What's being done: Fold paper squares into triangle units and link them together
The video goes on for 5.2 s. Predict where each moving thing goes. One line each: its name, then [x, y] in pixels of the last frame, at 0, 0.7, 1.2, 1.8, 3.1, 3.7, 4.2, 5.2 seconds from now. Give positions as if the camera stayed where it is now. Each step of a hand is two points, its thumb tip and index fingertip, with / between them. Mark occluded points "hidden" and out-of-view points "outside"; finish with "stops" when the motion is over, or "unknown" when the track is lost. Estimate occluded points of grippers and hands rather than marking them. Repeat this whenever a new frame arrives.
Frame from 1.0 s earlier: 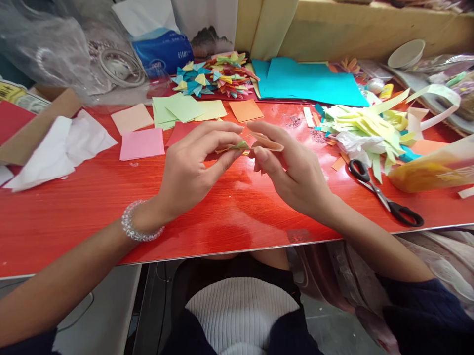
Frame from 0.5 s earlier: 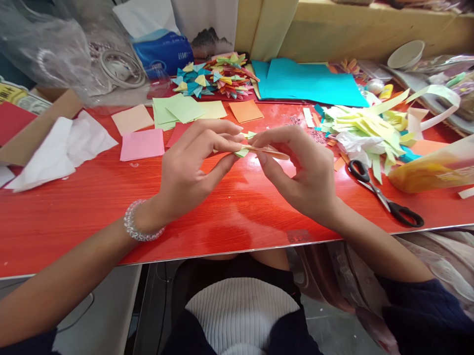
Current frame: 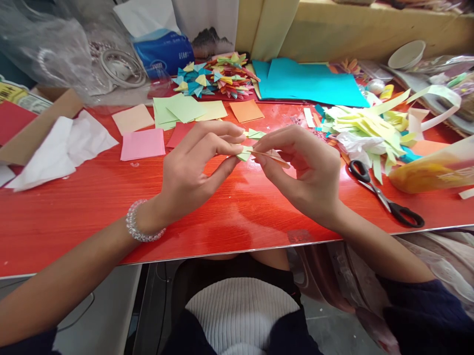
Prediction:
linked chain of pastel paper triangles: [246, 146] [246, 148] [242, 148] [238, 151] [234, 186] [234, 184] [233, 184] [229, 187]
peach folded paper triangle unit: [272, 158] [269, 160] [266, 157] [268, 151] [256, 157] [249, 158] [247, 158] [241, 162]
left hand: [241, 161]/[242, 156] [239, 162]/[243, 161] [239, 159]/[245, 158] [242, 155]/[247, 155] [240, 156]/[240, 156] [240, 155]/[238, 163] [241, 158]/[235, 166] [244, 163]/[236, 171]
right hand: [260, 161]/[257, 156] [263, 159]/[253, 162] [254, 166]/[252, 154] [259, 154]/[251, 150] [247, 158]/[242, 150] [244, 159]/[249, 169] [241, 160]/[246, 164] [245, 133]/[243, 135]

